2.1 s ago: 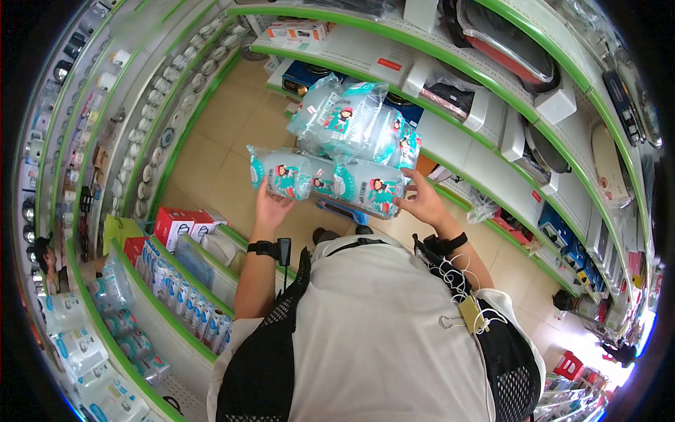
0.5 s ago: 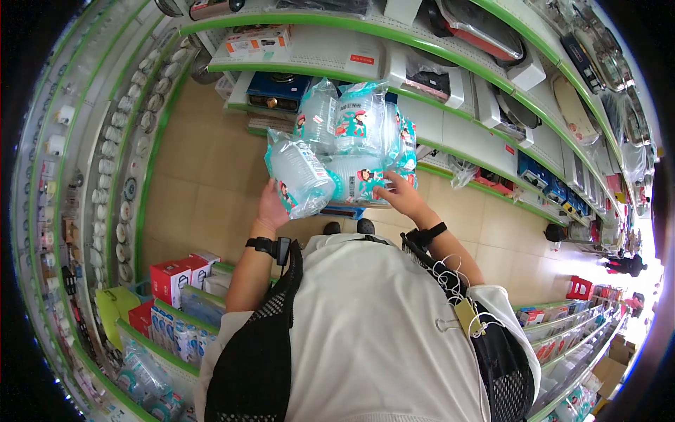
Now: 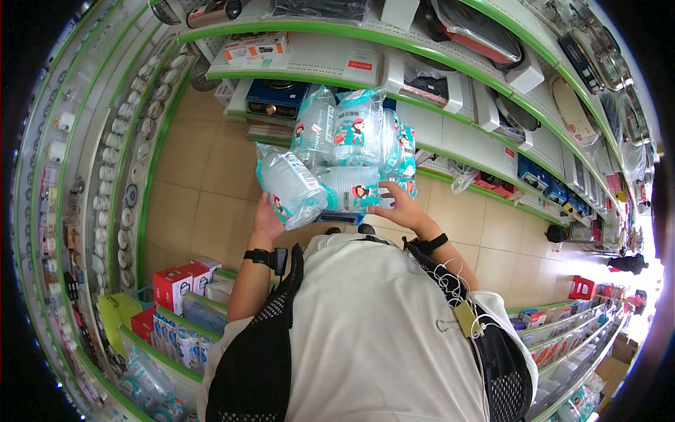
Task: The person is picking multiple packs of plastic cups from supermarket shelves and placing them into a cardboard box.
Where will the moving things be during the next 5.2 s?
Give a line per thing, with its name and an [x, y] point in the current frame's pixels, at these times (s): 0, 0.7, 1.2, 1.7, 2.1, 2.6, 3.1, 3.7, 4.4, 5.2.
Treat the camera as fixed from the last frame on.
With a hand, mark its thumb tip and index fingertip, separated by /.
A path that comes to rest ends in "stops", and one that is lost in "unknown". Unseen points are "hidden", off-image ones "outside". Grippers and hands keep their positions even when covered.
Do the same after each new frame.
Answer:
teal pack of plastic cups: [290, 187] [279, 147] [320, 115] stops
left hand: [264, 188]/[284, 179] [253, 146]/[263, 138] [324, 97]/[316, 106] [293, 99]/[291, 107] [275, 125]/[284, 132] [303, 181]/[303, 177] [302, 174]/[300, 171] [300, 173]/[295, 170] [298, 172]/[299, 178] [314, 175]/[308, 169]
right hand: [372, 209]/[379, 184] [372, 209]/[378, 190] [373, 208]/[380, 188] [374, 208]/[380, 192] [376, 191]/[383, 187] [377, 190]/[383, 187] [381, 188]/[385, 185] [375, 185]/[380, 186] [378, 180]/[383, 185] [380, 179]/[385, 183]

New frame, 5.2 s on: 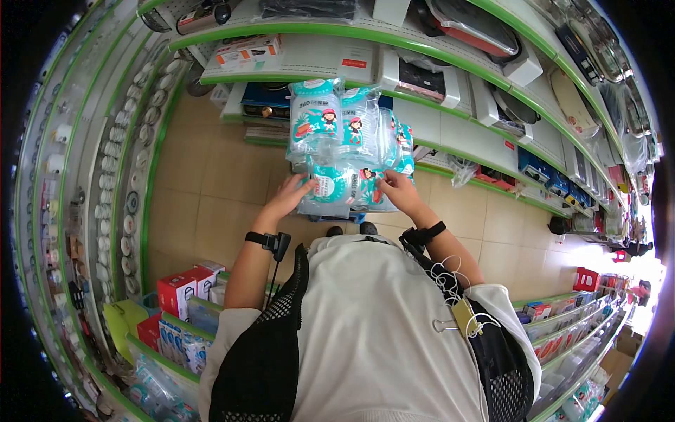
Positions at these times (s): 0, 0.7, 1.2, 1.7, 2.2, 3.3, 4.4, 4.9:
teal pack of plastic cups: [344, 185] [358, 186] [358, 186] [366, 191] stops
left hand: [311, 179]/[305, 172] [325, 188]/[316, 179] [319, 190]/[312, 180] [262, 221]/[269, 214] [263, 380]/[259, 366] outside [189, 413]/[190, 409] [185, 407]/[185, 408]
right hand: [378, 180]/[383, 184] [389, 190]/[391, 193] [399, 186]/[401, 187] [420, 158]/[422, 160] [345, 227]/[342, 224] [193, 337]/[195, 337] [128, 324]/[128, 324] [139, 357]/[141, 357]

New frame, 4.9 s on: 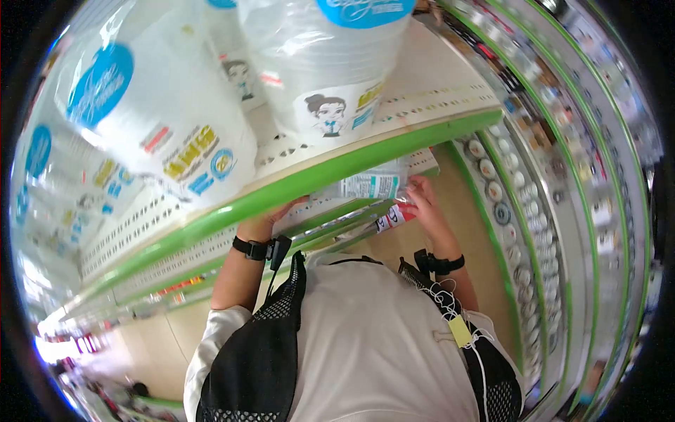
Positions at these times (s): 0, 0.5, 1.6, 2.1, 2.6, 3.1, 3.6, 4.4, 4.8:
teal pack of plastic cups: [364, 184] [370, 243] outside outside outside outside outside outside outside
left hand: [301, 176]/[305, 158] [343, 293]/[333, 273] outside outside outside outside outside outside outside
right hand: [411, 185]/[409, 176] [414, 215]/[400, 189] outside outside outside outside outside outside outside

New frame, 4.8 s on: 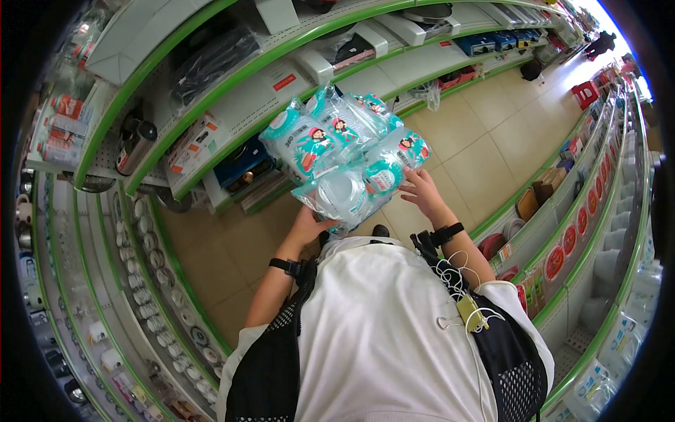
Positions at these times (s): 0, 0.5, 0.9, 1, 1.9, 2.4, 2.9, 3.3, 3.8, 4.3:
left hand: [339, 221]/[326, 188] [335, 224]/[326, 195] [331, 223]/[322, 195] [330, 224]/[321, 197] [325, 221]/[328, 197] [327, 219]/[329, 196] [324, 220]/[327, 198] [325, 223]/[326, 196] [322, 222]/[324, 197] [316, 221]/[319, 197]
right hand: [407, 164]/[409, 172] [412, 166]/[410, 174] [416, 169]/[412, 176] [416, 169]/[412, 175] [409, 172]/[407, 177] [398, 174]/[402, 177] [408, 171]/[406, 178] [400, 171]/[400, 176] [409, 170]/[405, 176] [419, 173]/[414, 178]

